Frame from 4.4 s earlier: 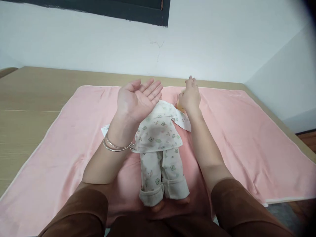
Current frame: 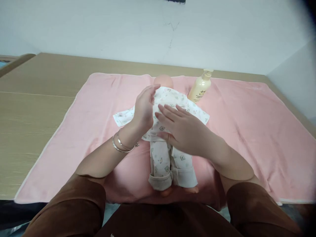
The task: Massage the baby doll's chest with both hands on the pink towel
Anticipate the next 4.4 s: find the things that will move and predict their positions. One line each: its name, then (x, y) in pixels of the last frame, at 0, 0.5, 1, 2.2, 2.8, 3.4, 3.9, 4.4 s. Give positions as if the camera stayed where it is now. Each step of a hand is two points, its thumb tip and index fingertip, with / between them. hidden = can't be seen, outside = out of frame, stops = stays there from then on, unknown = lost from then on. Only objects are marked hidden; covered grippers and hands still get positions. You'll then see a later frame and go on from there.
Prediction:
left hand: (149, 86)/(159, 84) (155, 99)/(160, 94) (155, 101)/(160, 95) (156, 100)/(158, 93) (159, 102)/(157, 93) (160, 100)/(159, 100) (161, 99)/(160, 101) (159, 102)/(160, 101)
right hand: (156, 133)/(154, 114) (163, 100)/(163, 91) (164, 100)/(168, 91) (164, 106)/(163, 96) (167, 105)/(172, 96) (168, 103)/(168, 101) (167, 106)/(166, 107) (167, 103)/(169, 102)

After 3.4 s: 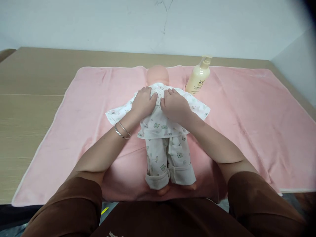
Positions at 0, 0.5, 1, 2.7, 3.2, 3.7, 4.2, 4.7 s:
right hand: (163, 97)/(164, 94) (163, 100)/(162, 101) (163, 97)/(165, 96) (162, 96)/(164, 97) (159, 94)/(165, 95) (160, 96)/(164, 91) (161, 96)/(164, 94) (160, 96)/(163, 95)

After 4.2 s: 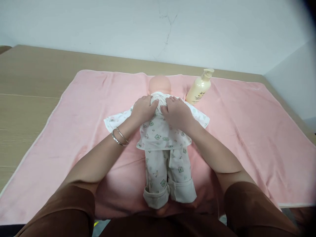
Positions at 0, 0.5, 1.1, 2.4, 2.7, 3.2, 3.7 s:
left hand: (156, 101)/(154, 104) (155, 101)/(154, 105) (157, 100)/(155, 104) (146, 84)/(148, 75) (152, 92)/(153, 80) (171, 74)/(175, 75) (197, 47)/(198, 60)
right hand: (163, 105)/(166, 103) (162, 105)/(165, 103) (160, 98)/(166, 101) (155, 109)/(155, 94) (154, 109)/(153, 95) (161, 107)/(158, 102) (207, 77)/(199, 70)

